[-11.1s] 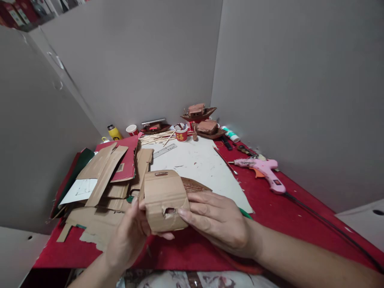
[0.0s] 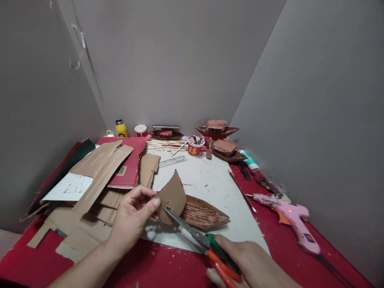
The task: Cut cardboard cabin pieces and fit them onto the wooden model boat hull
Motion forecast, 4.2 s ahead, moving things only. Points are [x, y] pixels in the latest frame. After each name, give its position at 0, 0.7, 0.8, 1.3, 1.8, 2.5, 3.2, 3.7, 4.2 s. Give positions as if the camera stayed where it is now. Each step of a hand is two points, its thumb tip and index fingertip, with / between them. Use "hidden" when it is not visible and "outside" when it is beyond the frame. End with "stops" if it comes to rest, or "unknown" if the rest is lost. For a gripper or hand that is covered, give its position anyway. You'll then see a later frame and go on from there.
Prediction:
curved cardboard cabin piece with window slots: [171, 198] [176, 193] [177, 193] [175, 194] [176, 199] [180, 191] [179, 193] [179, 193] [149, 171]
scissors with green and orange handles: hidden [204, 238] [204, 238] [203, 236] [206, 239] [206, 236] [205, 238] [207, 239] [201, 226]
left hand: [160, 200]/[155, 200] [160, 202]/[153, 202] [159, 201]/[152, 202] [160, 200]/[152, 200] [165, 203]/[157, 212] [163, 204]/[162, 209] [161, 204]/[159, 205] [162, 203]/[160, 205] [146, 187]/[140, 186]

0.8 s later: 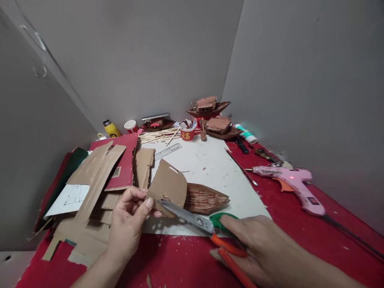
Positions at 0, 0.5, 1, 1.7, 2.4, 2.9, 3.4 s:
curved cardboard cabin piece with window slots: [169, 187] [167, 188] [169, 193] [171, 184] [171, 186] [171, 186] [137, 171]
scissors with green and orange handles: [205, 224] [204, 222] [207, 224] [207, 222] [206, 224] [208, 224] [200, 214]
left hand: [151, 199]/[145, 201] [152, 198]/[145, 199] [158, 200]/[153, 209] [155, 201]/[157, 206] [154, 201]/[154, 201] [154, 200]/[154, 202] [136, 187]/[131, 187]
right hand: [213, 246]/[228, 245] [214, 242]/[228, 241] [221, 239]/[236, 239] [220, 243]/[235, 241] [215, 245]/[229, 242] [219, 245]/[235, 244] [207, 235]/[218, 233]

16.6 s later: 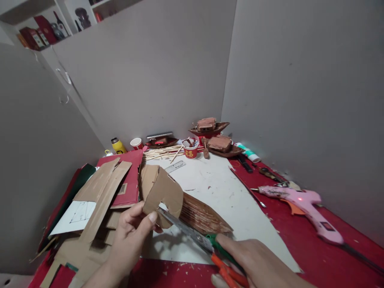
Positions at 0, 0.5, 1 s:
left hand: [157, 213]/[161, 217] [158, 213]/[156, 212] [158, 214]/[157, 210]
right hand: [217, 271]/[216, 263] [213, 268]/[220, 263] [215, 270]/[219, 271]

